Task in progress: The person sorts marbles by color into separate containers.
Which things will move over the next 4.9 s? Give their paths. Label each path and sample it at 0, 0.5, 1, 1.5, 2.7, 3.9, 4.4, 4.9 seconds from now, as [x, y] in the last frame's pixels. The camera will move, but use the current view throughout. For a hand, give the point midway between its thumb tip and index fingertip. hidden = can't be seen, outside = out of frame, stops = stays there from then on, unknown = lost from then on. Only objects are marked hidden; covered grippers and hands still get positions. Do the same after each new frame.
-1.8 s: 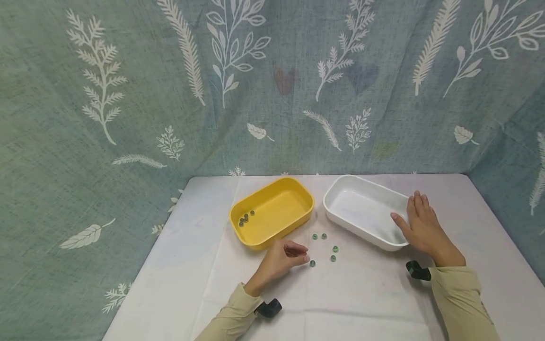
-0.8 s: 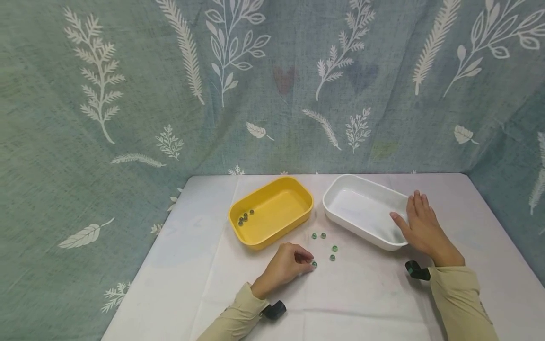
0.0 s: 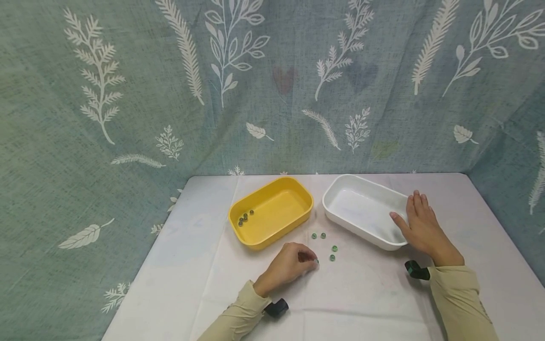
green glass marble: [316, 262] [314, 244] [315, 227] [318, 218] [331, 200] [346, 191] [348, 193] [347, 196]
left hand: [307, 261] [305, 243] [305, 227] [307, 220] [320, 202] [334, 192] [338, 194] [336, 196]

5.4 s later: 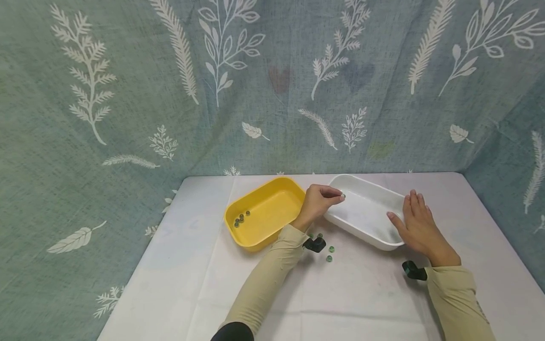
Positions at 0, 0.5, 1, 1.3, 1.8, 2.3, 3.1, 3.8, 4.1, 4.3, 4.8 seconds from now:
green glass marble: [343, 196] [361, 215] [381, 237] [381, 237] [381, 237] hidden hidden hidden hidden hidden hidden
green glass marble: [311, 236] [311, 236] [311, 236] [311, 236] [311, 236] [311, 236] [312, 236] [311, 236] [312, 237] [314, 234] [318, 226]
left hand: [332, 196] [331, 195] [325, 195] [319, 200] [311, 212] [310, 226] [303, 235] [302, 236] [303, 235] [304, 234] [309, 227]

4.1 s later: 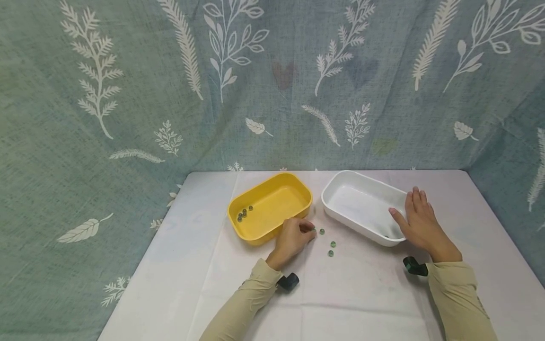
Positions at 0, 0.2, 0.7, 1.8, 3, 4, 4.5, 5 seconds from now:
green glass marble: [314, 232] [316, 230] [320, 222] [331, 208] [347, 196] [351, 195] [350, 197] [361, 220]
left hand: [305, 231] [306, 229] [310, 223] [321, 210] [337, 196] stops

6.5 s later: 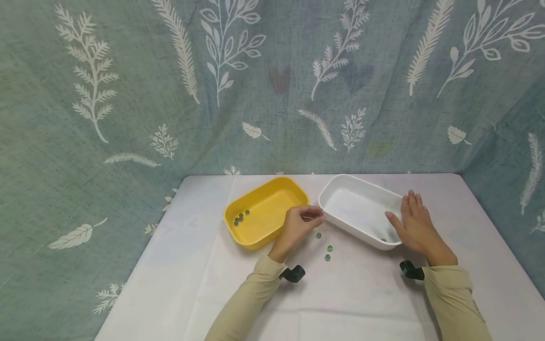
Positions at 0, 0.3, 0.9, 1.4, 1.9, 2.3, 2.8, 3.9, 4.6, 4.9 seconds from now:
green glass marble: [318, 236] [318, 236] [318, 236] [319, 236] [319, 235] [318, 233] [321, 229] [329, 213] [337, 209] [340, 206]
left hand: [313, 215] [312, 220] [311, 231] [310, 234] [310, 234] [308, 233] [311, 229] [319, 214] [326, 209] [329, 207]

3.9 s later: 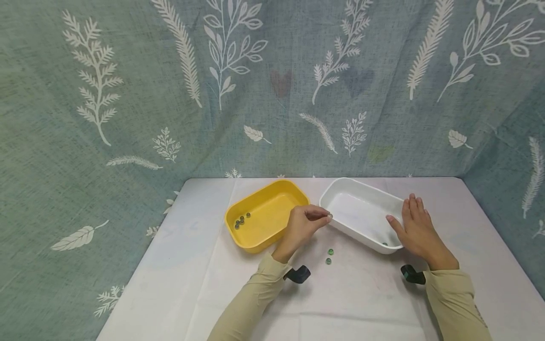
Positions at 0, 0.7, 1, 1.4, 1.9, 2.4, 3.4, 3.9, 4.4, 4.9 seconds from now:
green glass marble: [330, 216] [338, 212] [340, 209] [346, 207] [350, 205] [352, 206] [354, 210] [365, 234] hidden hidden
left hand: [320, 217] [327, 212] [330, 210] [335, 206] [340, 205] [341, 206] [344, 210] [341, 208] [333, 208] [321, 214]

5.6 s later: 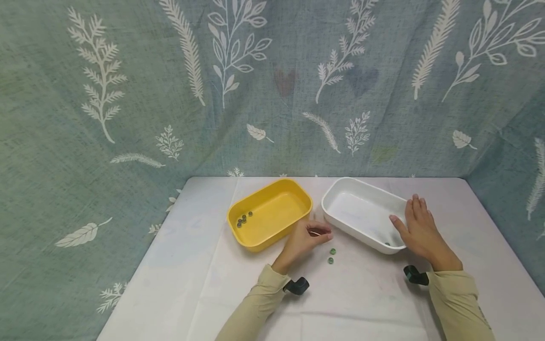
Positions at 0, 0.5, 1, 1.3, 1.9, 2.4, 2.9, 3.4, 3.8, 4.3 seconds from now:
green glass marble: [333, 251] [333, 251] [333, 251] [334, 251] [333, 249] [330, 242] [330, 238] [326, 229] [326, 218] [330, 210]
left hand: [322, 233] [324, 244] [325, 248] [324, 249] [324, 247] [320, 242] [320, 237] [316, 229] [316, 219] [320, 210]

